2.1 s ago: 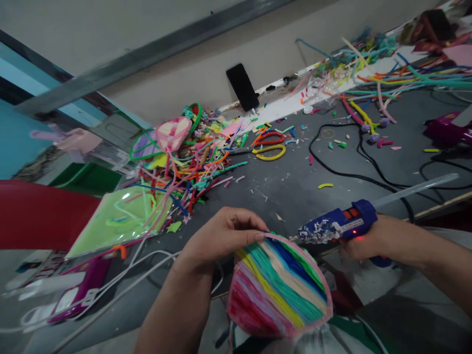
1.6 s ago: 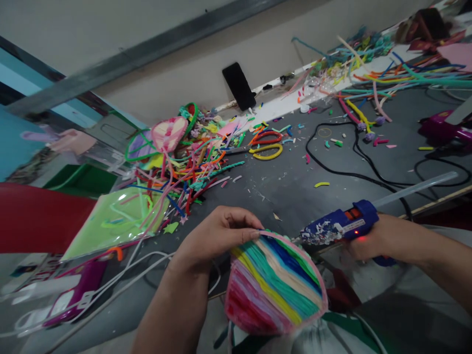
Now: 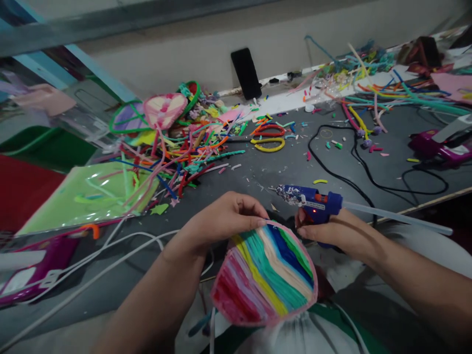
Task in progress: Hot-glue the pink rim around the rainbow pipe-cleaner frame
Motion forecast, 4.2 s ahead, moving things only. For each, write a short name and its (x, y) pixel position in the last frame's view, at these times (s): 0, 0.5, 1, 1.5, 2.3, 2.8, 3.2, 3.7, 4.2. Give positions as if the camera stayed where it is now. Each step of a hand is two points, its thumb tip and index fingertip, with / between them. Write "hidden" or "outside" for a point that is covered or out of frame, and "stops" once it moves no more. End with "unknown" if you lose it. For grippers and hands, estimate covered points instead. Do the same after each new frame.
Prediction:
blue hot glue gun: (313, 203) (311, 205) (308, 206) (306, 207) (307, 205) (302, 200) (299, 201) stops
right hand: (301, 231)/(301, 227) (294, 235)/(299, 228) (293, 236)/(297, 227) (295, 237)/(295, 229) (291, 234)/(294, 227) (285, 223)/(288, 219) (281, 226)/(286, 221) stops

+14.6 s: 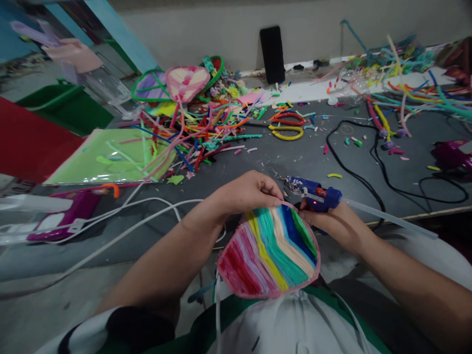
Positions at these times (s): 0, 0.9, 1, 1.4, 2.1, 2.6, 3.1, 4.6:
rainbow pipe-cleaner frame with pink rim: (269, 252) (269, 252) (269, 252) (269, 252) (271, 255) (271, 255) (270, 254) (279, 254)
blue hot glue gun: (315, 194) (315, 194) (315, 194) (315, 194) (319, 190) (319, 192) (318, 193) (326, 186)
left hand: (285, 205)/(284, 206) (286, 206)/(284, 206) (286, 206)/(284, 206) (286, 206)/(285, 206) (288, 210)/(287, 210) (287, 210)/(287, 210) (288, 209)/(287, 210) (287, 198)/(280, 195)
right hand: (299, 214)/(302, 212) (299, 214)/(301, 212) (299, 214)/(301, 212) (298, 213)/(302, 211) (302, 212)/(302, 205) (300, 214)/(303, 208) (298, 214)/(301, 208) (305, 211)/(309, 202)

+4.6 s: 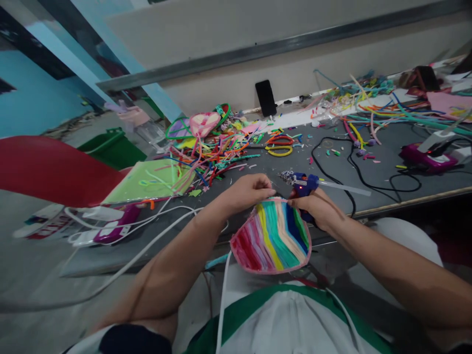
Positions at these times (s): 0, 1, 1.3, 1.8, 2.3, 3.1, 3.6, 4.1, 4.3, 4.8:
blue hot glue gun: (302, 184) (308, 182) (307, 182) (306, 184) (305, 184) (305, 184) (322, 180) (302, 225) (300, 226) (299, 224)
left hand: (275, 194)/(271, 194) (274, 200)/(270, 203) (274, 199)/(271, 202) (271, 200)/(270, 202) (274, 203)/(273, 206) (275, 202)/(275, 205) (268, 196)/(268, 199) stops
right hand: (289, 203)/(293, 197) (291, 200)/(295, 195) (291, 201)/(294, 196) (291, 201)/(293, 197) (291, 202)/(293, 198) (290, 201)/(293, 199) (302, 191)/(306, 194) (304, 223)/(305, 222) (302, 222)/(304, 222) (304, 218)/(304, 220)

